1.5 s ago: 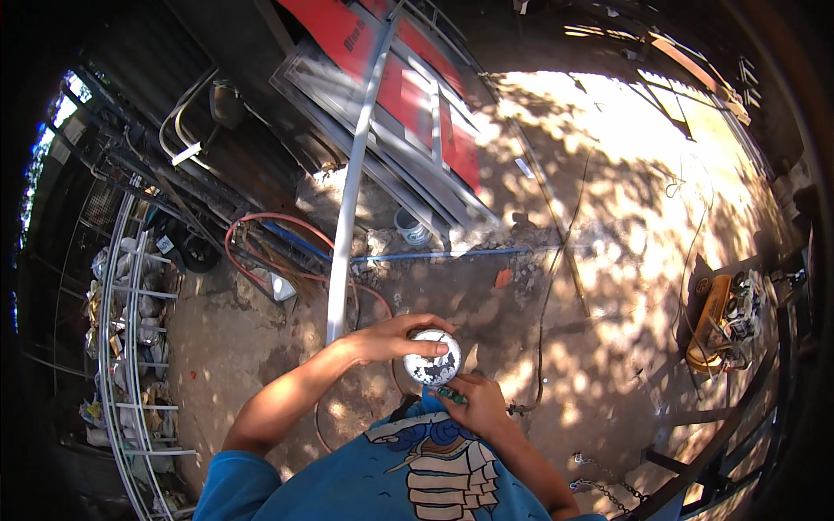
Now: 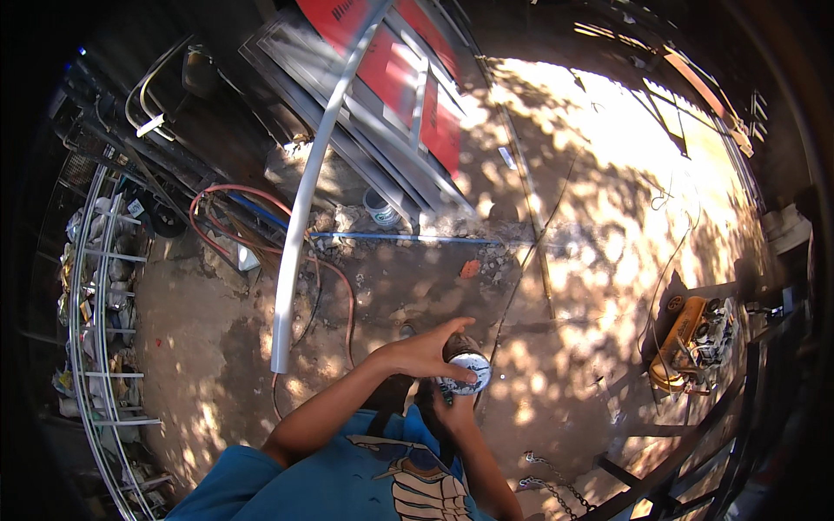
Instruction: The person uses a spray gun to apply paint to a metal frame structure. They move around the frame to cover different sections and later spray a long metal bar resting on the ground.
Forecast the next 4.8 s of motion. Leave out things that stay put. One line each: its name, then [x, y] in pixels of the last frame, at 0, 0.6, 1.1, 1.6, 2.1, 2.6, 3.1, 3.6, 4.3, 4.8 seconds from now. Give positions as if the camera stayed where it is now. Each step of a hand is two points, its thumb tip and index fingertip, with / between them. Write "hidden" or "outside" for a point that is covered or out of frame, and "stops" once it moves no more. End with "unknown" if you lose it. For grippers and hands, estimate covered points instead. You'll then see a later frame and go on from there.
paint spray gun with metal cup: [460, 375] [497, 274] [491, 245] [473, 247] [471, 246] [475, 239] [471, 236] [472, 229] [462, 225] [448, 205]
left hand: [470, 379]/[469, 319] [431, 318]/[428, 315] [492, 252]/[488, 223] [459, 277]/[451, 256] [438, 297]/[433, 293] [442, 302]/[443, 297] [440, 298]/[444, 297] [442, 294]/[445, 297] [447, 298]/[447, 294] [444, 294]/[446, 290]
right hand: [434, 385]/[440, 369] [477, 275]/[481, 275] [468, 248]/[470, 245] [465, 260]/[469, 258] [464, 253]/[468, 253] [468, 246]/[472, 247] [465, 243]/[469, 245] [465, 237]/[469, 237] [458, 233]/[461, 232] [443, 216]/[447, 212]

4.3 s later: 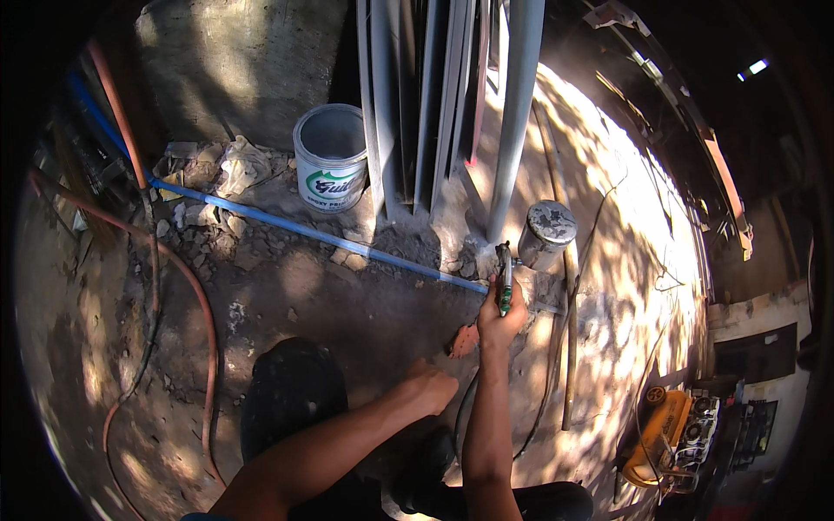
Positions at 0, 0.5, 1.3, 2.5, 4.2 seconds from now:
paint spray gun with metal cup: [511, 264] [537, 213] [574, 86] hidden [540, 182]
left hand: [435, 411]/[434, 400] [432, 404]/[433, 391] [426, 386]/[427, 371] [416, 375]/[415, 350] [412, 383]/[408, 365]
right hand: [496, 278]/[502, 277] [513, 235]/[523, 229] [537, 117]/[548, 124] outside [506, 207]/[522, 202]

